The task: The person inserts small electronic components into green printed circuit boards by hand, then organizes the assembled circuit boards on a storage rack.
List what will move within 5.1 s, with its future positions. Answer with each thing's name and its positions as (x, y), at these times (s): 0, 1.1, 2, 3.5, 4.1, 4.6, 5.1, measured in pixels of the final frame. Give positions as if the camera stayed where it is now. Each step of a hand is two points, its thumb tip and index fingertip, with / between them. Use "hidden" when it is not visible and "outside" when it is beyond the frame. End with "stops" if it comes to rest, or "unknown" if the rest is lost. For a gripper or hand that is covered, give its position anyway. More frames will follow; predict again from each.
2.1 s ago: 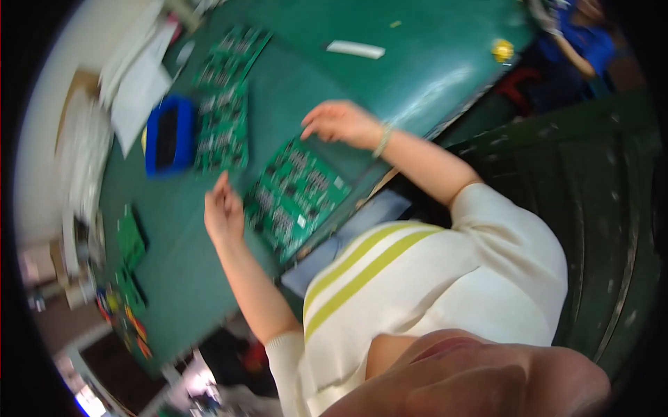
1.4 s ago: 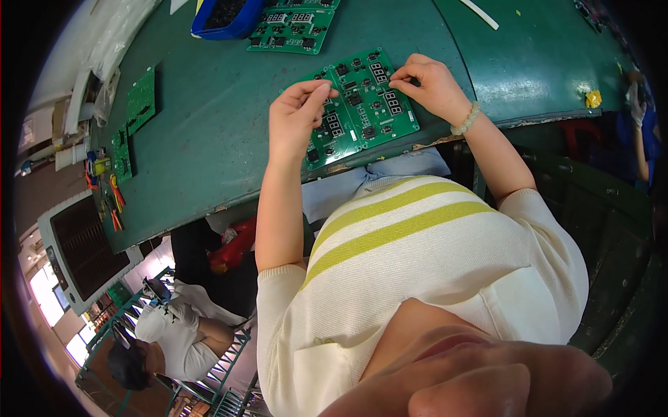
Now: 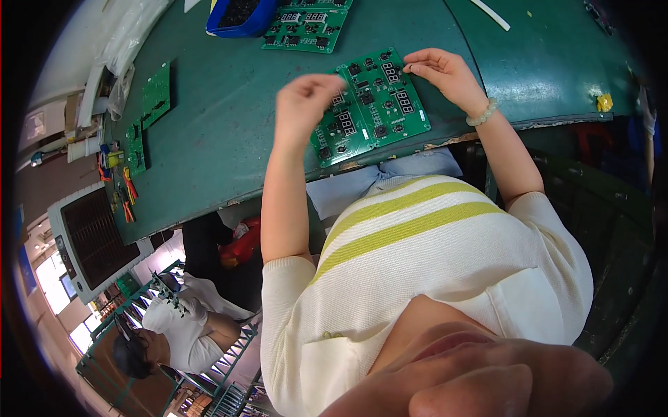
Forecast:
left hand: (334, 95)/(336, 96) (339, 88)/(337, 83) (342, 90)/(338, 89) (281, 105)/(303, 110) (318, 100)/(327, 102) (345, 96)/(355, 102) (293, 105)/(301, 102)
right hand: (415, 66)/(409, 63) (406, 74)/(404, 69) (420, 70)/(410, 60) (391, 93)/(390, 87) (392, 84)/(390, 80) (361, 101)/(362, 92) (385, 89)/(386, 85)

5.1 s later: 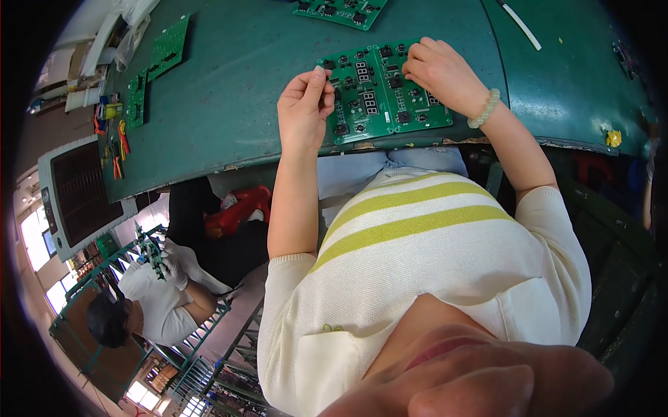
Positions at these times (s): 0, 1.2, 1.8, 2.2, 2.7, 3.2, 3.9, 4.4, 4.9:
left hand: (320, 74)/(329, 73) (365, 81)/(371, 67) (325, 89)/(333, 90) (358, 92)/(356, 92) (395, 88)/(388, 89) (340, 90)/(343, 78) (346, 113)/(345, 109) (358, 112)/(353, 108) (356, 112)/(351, 107)
right hand: (414, 78)/(416, 75) (425, 85)/(423, 79) (430, 99)/(432, 94) (431, 99)/(435, 97) (400, 101)/(403, 95) (424, 105)/(419, 98) (428, 102)/(428, 101) (424, 102)/(427, 102) (421, 101)/(422, 98)

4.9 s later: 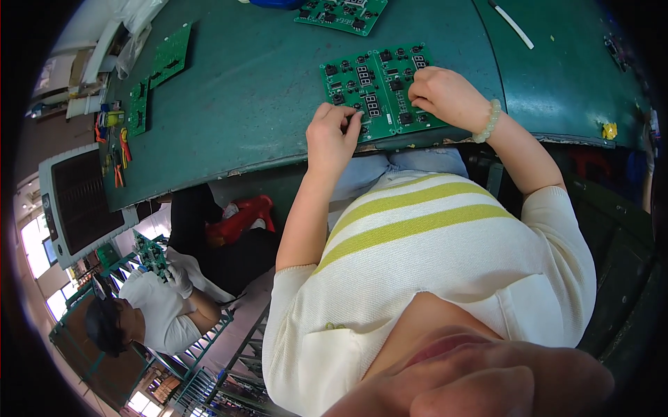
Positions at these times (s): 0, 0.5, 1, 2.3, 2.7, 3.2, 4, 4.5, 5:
handful of small black components: hidden hidden hidden (319, 41) (370, 37) (427, 76) (446, 110) hidden hidden
left hand: (358, 116)/(353, 111) (323, 101)/(317, 90) (312, 96)/(312, 100) (298, 70)/(315, 63) (287, 81)/(298, 82) (339, 100)/(338, 95) (352, 103)/(347, 94) (356, 112)/(352, 100) (356, 115)/(352, 103)
right hand: (421, 104)/(422, 101) (411, 90)/(411, 85) outside (320, 17)/(317, 36) (369, 21)/(370, 37) (417, 59)/(407, 62) (426, 109)/(428, 112) (425, 114)/(429, 112) (422, 123)/(427, 120)

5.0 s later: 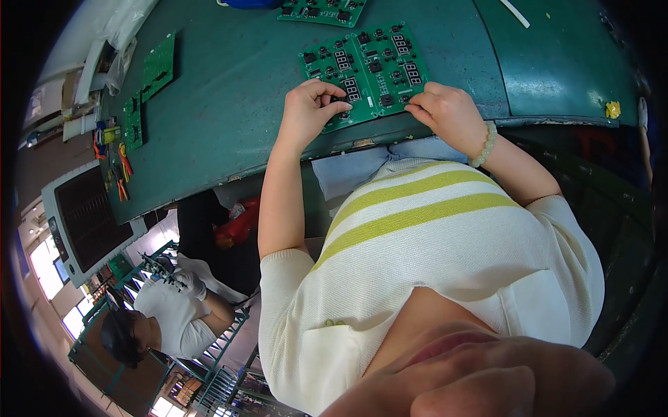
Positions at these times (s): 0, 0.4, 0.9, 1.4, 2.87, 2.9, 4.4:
left hand: (347, 109)/(342, 96) (345, 105)/(340, 94) (339, 101)/(339, 91) (320, 93)/(322, 80) (351, 126)/(346, 121) stops
right hand: (416, 111)/(421, 108) (415, 109)/(420, 105) (417, 111)/(419, 105) (442, 82)/(428, 85) (445, 62)/(430, 60) (445, 62)/(429, 60) (424, 51)/(413, 40)

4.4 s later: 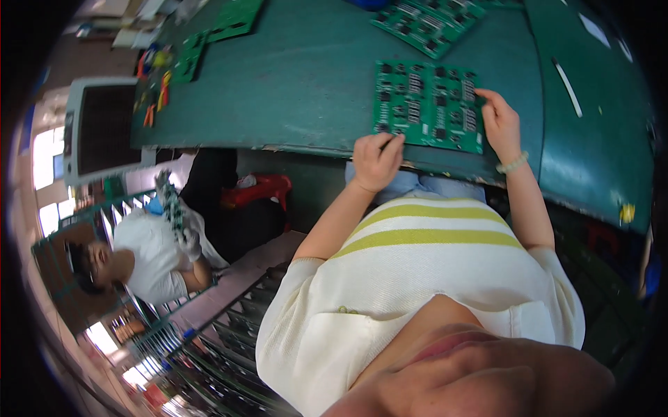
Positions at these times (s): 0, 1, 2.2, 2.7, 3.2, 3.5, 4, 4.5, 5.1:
left hand: (398, 147)/(404, 139) (406, 148)/(409, 134) (406, 148)/(410, 133) (410, 146)/(397, 138) (388, 127)/(349, 105) (384, 128)/(351, 108) (380, 128)/(353, 109) (376, 126)/(353, 109) (376, 127)/(344, 108)

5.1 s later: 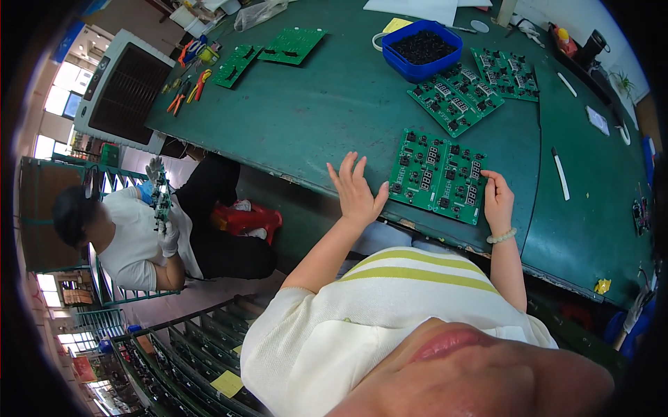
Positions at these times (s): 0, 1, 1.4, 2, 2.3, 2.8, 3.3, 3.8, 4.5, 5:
left hand: (387, 184)/(365, 160) (339, 162)/(333, 127) (343, 157)/(343, 164) (344, 160)/(346, 168) (344, 160)/(347, 166) (345, 160)/(348, 166) (358, 159)/(364, 158) (384, 168)/(384, 159) (403, 186)/(387, 161) (204, 175)/(147, 211)
right hand: (492, 180)/(486, 173) (495, 181)/(489, 174) (496, 180)/(489, 174) (496, 181)/(490, 174) (496, 180)/(490, 173) (496, 181)/(490, 174) (501, 180)/(497, 169) (524, 184)/(518, 171) (517, 191)/(519, 186) (519, 192)/(521, 187)

